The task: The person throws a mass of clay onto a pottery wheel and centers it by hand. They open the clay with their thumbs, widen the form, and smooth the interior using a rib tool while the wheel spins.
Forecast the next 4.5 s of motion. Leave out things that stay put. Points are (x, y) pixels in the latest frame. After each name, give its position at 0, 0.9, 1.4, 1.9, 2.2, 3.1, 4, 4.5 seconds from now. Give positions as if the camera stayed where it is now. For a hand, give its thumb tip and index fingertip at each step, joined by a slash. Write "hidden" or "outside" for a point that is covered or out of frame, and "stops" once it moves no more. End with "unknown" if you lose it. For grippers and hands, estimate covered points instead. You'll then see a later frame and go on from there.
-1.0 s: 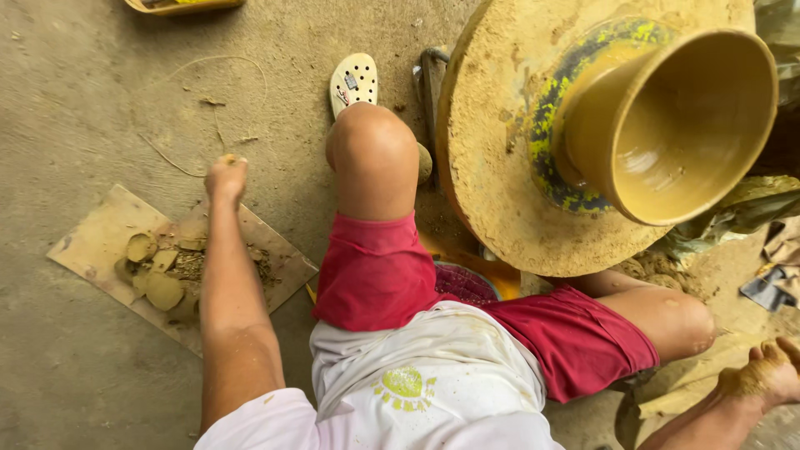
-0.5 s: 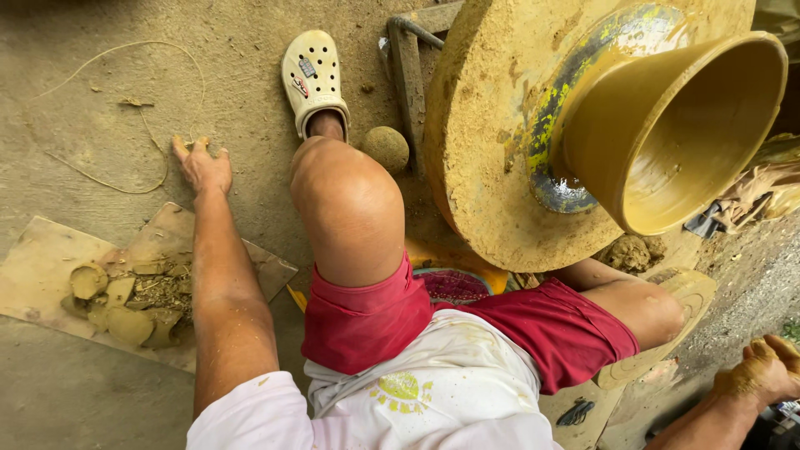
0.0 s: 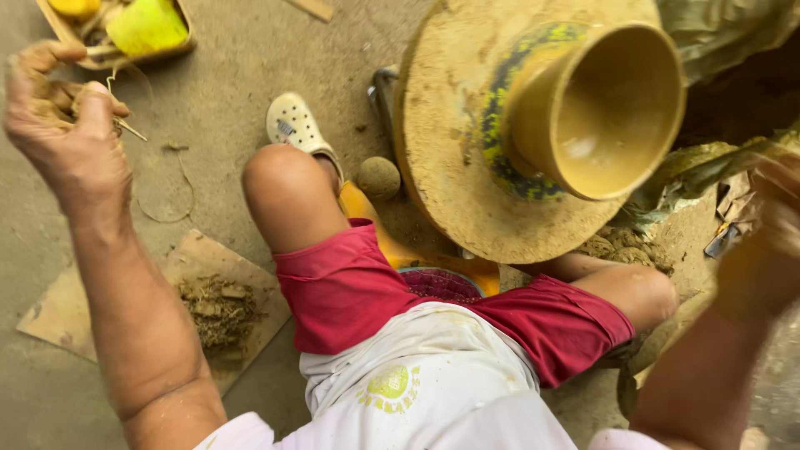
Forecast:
thin cutting string: (148, 156) (460, 140) (538, 107) (577, 61) hidden hidden (500, 165) (490, 183)
left hand: (93, 89)/(84, 64) (460, 167)/(478, 148) (405, 86)/(397, 85) (423, 33)/(445, 28) outside (412, 120)/(424, 104) (419, 195)/(410, 189) (410, 236)/(421, 221)
right hand: (719, 211)/(736, 184) (503, 121)/(492, 111) (660, 143)/(647, 147) (745, 124)/(725, 109) (644, 90)/(622, 64) (569, 166)/(556, 176) (534, 218)/(519, 193) (519, 271)/(516, 263)

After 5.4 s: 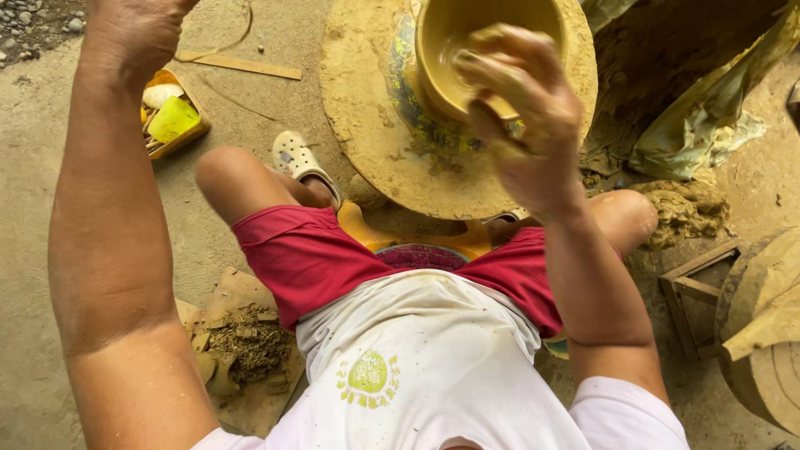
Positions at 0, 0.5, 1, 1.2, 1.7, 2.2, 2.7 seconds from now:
thin cutting string: (339, 134) (252, 119) stops
wet clay bowl: (481, 53) (481, 53) (481, 53) (484, 66) (488, 56) (492, 52) (504, 27)
right hand: (470, 95)/(459, 70) (616, 162)/(619, 136) (479, 154)/(527, 96) (476, 141)/(512, 97) (471, 139)/(504, 95) (471, 138)/(508, 100) (467, 134)/(514, 96)

